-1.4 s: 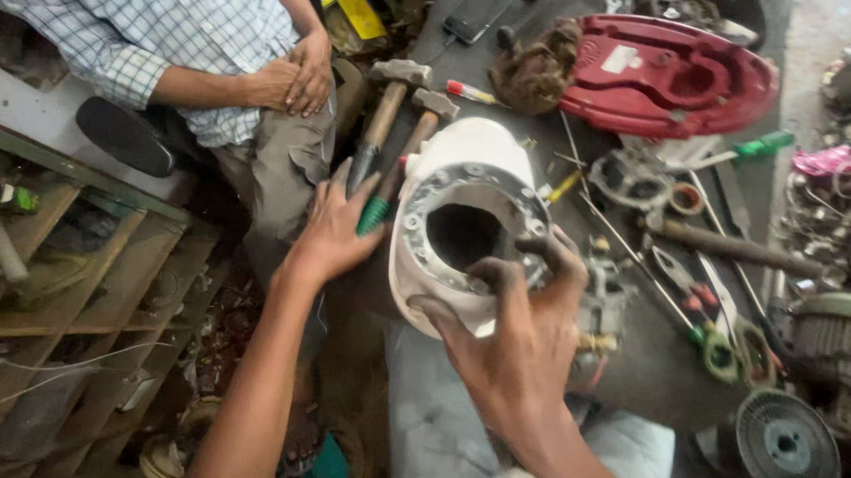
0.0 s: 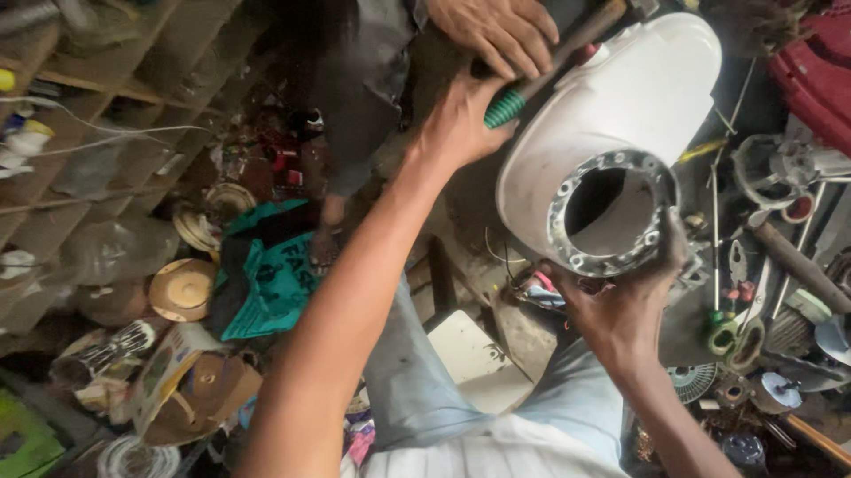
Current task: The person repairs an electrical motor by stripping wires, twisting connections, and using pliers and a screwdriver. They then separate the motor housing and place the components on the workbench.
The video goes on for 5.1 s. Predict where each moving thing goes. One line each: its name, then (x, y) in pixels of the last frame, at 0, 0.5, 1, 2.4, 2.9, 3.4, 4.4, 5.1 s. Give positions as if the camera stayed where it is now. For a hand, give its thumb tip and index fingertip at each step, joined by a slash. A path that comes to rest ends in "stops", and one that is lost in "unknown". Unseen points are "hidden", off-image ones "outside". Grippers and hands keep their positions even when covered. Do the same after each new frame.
white plastic motor housing with metal ring: (605, 159) (600, 201) stops
right hand: (554, 266)/(671, 220) (445, 311)/(447, 285) (398, 231)/(400, 215) (477, 304)/(480, 300) (487, 322)/(492, 317) (520, 348)/(527, 346) (546, 271)/(534, 254) (542, 278)/(519, 256)

